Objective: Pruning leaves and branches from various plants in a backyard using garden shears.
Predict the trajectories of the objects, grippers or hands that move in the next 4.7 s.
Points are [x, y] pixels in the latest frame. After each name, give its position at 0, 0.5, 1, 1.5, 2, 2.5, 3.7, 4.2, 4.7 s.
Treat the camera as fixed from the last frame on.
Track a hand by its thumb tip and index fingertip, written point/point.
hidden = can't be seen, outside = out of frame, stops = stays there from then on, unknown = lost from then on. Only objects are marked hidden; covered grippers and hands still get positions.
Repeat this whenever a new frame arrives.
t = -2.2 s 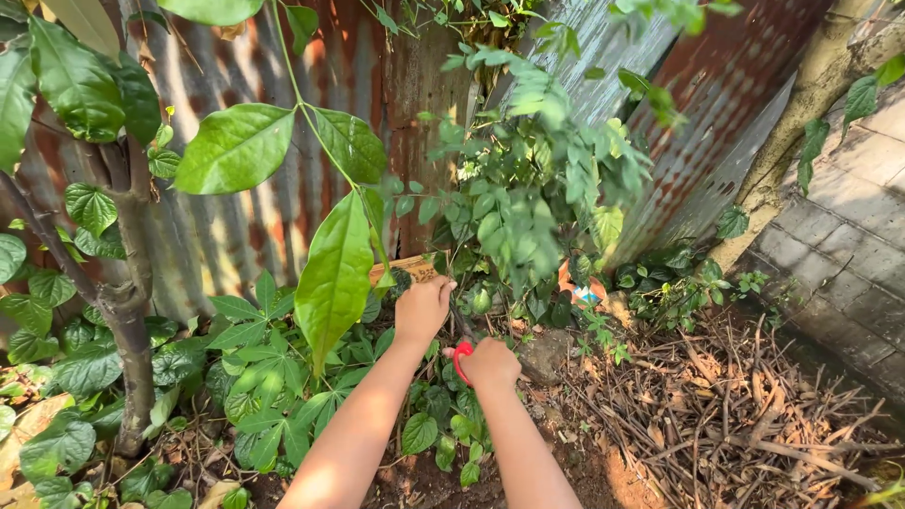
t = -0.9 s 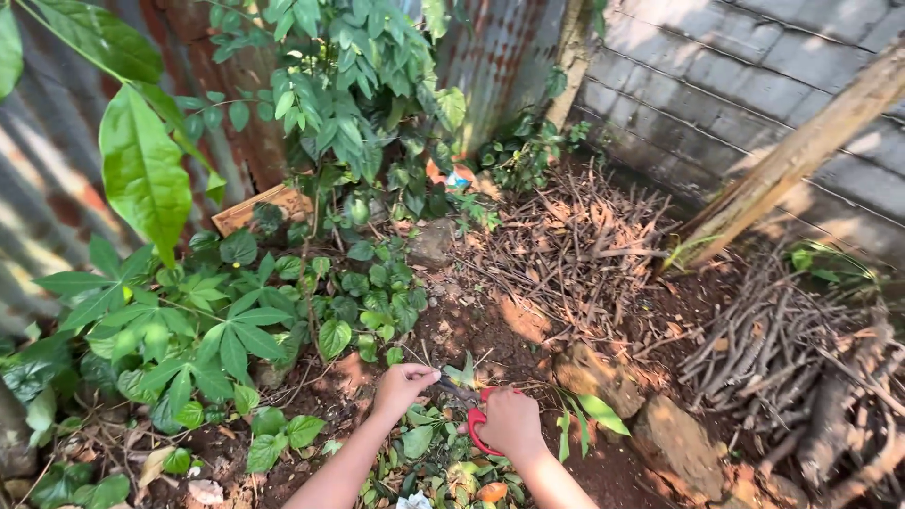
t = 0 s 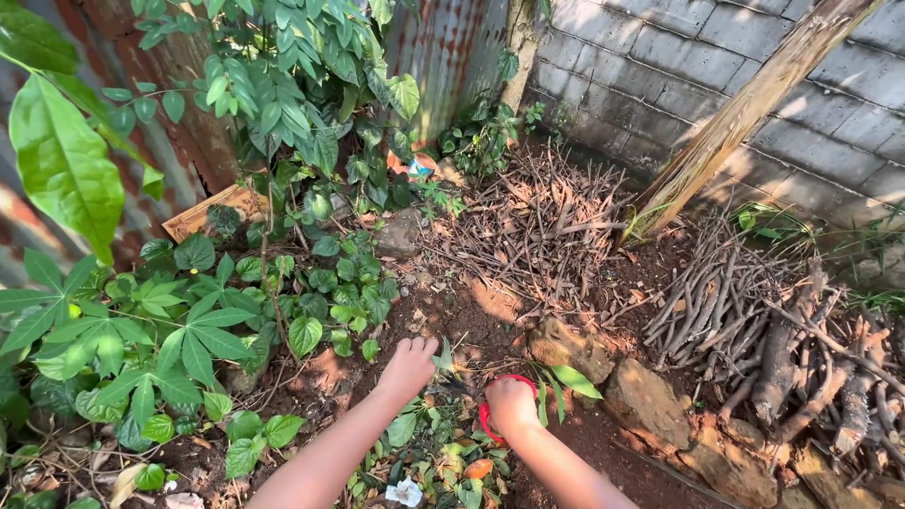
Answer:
red-handled garden shears: [481, 400] [500, 405] [496, 414] [485, 407] [477, 417] [487, 425] outside outside outside
left hand: [417, 368]/[418, 363] [423, 371]/[420, 371] [449, 389]/[450, 389] [443, 398]/[446, 398] [433, 402]/[438, 387] [435, 404]/[447, 397] [395, 470]/[418, 459] [395, 472]/[408, 460] [417, 500]/[412, 470]
right hand: [497, 412]/[499, 397] [510, 423]/[533, 397] [505, 430]/[522, 400] [500, 417]/[513, 396] [492, 427]/[503, 396] [499, 431]/[509, 408] outside outside [541, 508]/[553, 504]

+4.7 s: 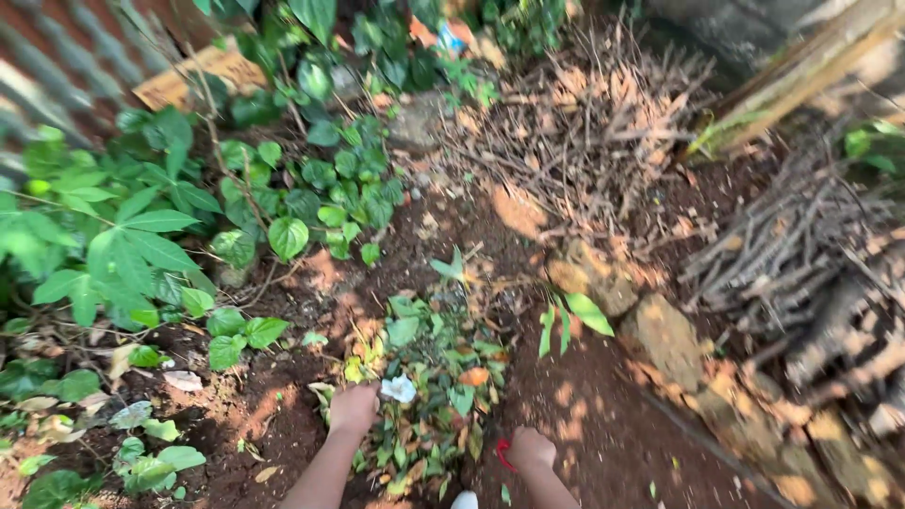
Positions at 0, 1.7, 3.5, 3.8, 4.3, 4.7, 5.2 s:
red-handled garden shears: [503, 447] hidden hidden [427, 348] [437, 358] [456, 359] [479, 340]
left hand: [377, 422]/[377, 393] [312, 461]/[318, 442] [312, 378]/[313, 366] [292, 363]/[301, 346] [312, 354]/[320, 340] [346, 360]/[350, 346] [380, 349]/[386, 339]

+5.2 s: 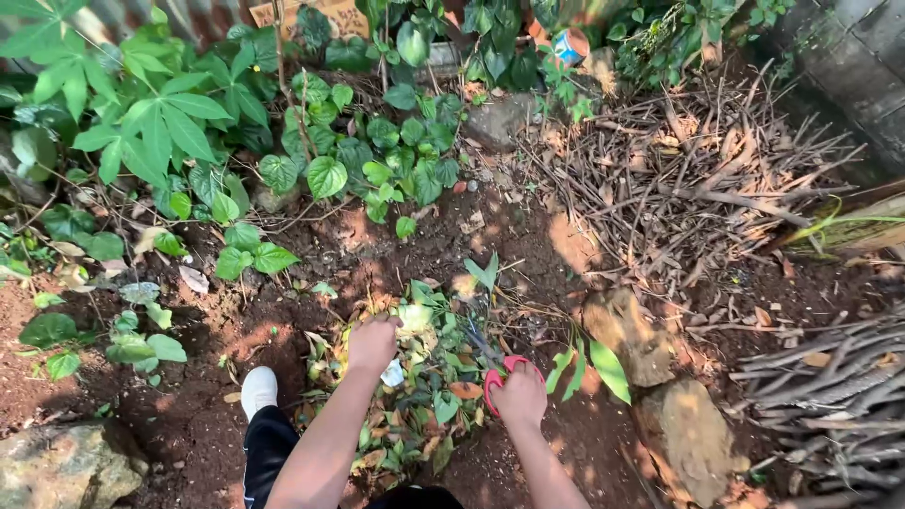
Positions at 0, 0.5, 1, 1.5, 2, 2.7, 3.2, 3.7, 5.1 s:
red-handled garden shears: [493, 366] [473, 344] [436, 304] [427, 280] [427, 244] [412, 254] [421, 223] [410, 161] [458, 307]
left hand: [388, 334]/[398, 326] [379, 303]/[387, 295] [344, 272]/[356, 264] [362, 241]/[372, 230] [361, 251]/[366, 231] [350, 176]/[354, 156] [366, 214]/[368, 205] [333, 223]/[337, 185] [367, 297]/[369, 287]
right hand: [492, 382]/[513, 365] [466, 359]/[491, 349] [421, 300]/[444, 313] [410, 275]/[430, 295] [411, 241]/[433, 254] [396, 254]/[417, 267] [404, 229]/[431, 243] [419, 154]/[425, 144] [448, 306]/[475, 321]

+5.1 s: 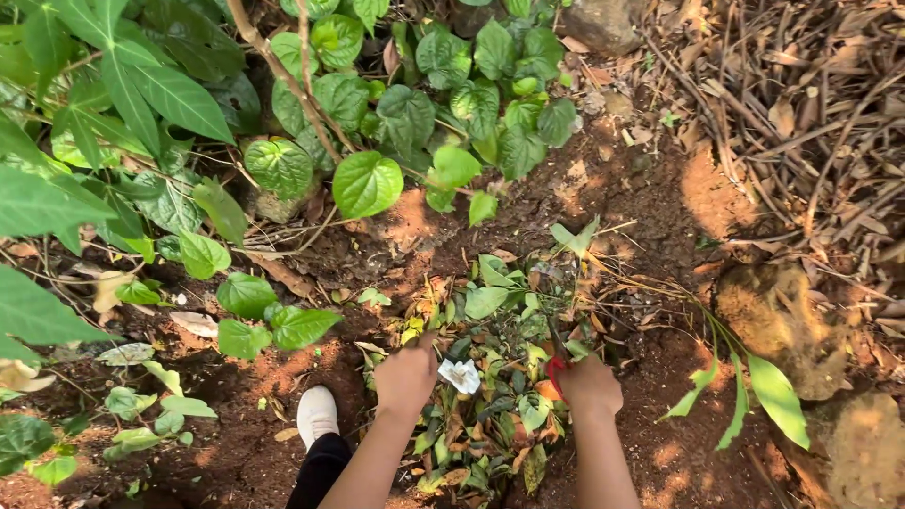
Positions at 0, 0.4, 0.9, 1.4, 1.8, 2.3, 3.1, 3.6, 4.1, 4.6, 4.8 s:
red-handled garden shears: [556, 359] [564, 374] [563, 386] [527, 393] [499, 399] [452, 409] [319, 397] [243, 389] [254, 362] [257, 346] [257, 343]
left hand: [428, 353]/[430, 335] [443, 373]/[448, 356] [438, 388]/[441, 373] [423, 393]/[417, 389] [404, 405]/[399, 401] [354, 428]/[349, 422] [217, 443]/[215, 445] [165, 485]/[172, 480] [232, 448]/[235, 444] [255, 427]/[259, 425] [261, 433]/[262, 423]
right hand: [543, 361]/[579, 379] [542, 378]/[590, 401] [542, 396]/[577, 423] [503, 402]/[551, 415] [472, 414]/[520, 423] [427, 426]/[475, 429] [293, 420]/[350, 413] [223, 418]/[272, 379] [244, 371]/[266, 344] [253, 350]/[265, 337] [256, 347]/[265, 332]

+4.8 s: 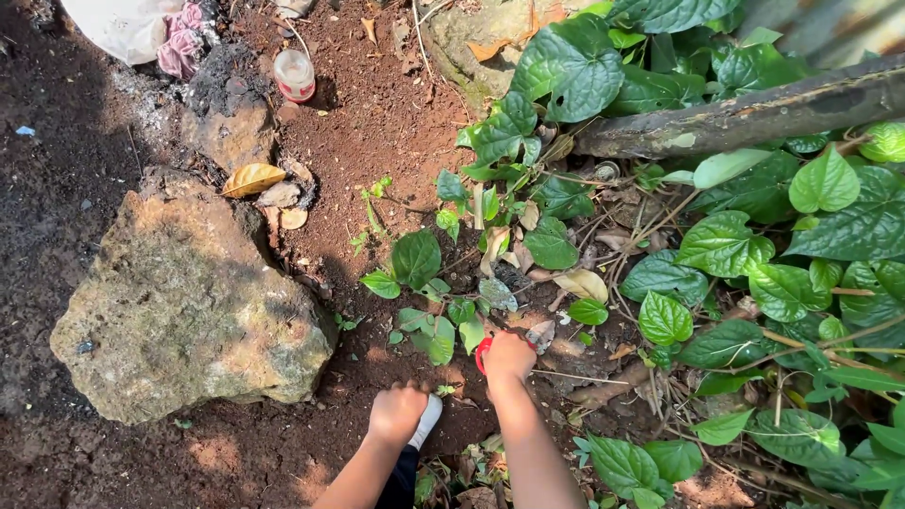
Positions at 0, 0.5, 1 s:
red-handled garden shears: [486, 346] [483, 388] [505, 411]
leafy vine sprig: [430, 325] [422, 337] [451, 356]
left hand: [411, 400]/[416, 392] [415, 403]/[418, 398] [424, 421]/[432, 406]
right hand: [484, 349]/[500, 349] [469, 391]/[491, 405] [490, 418]/[512, 436]

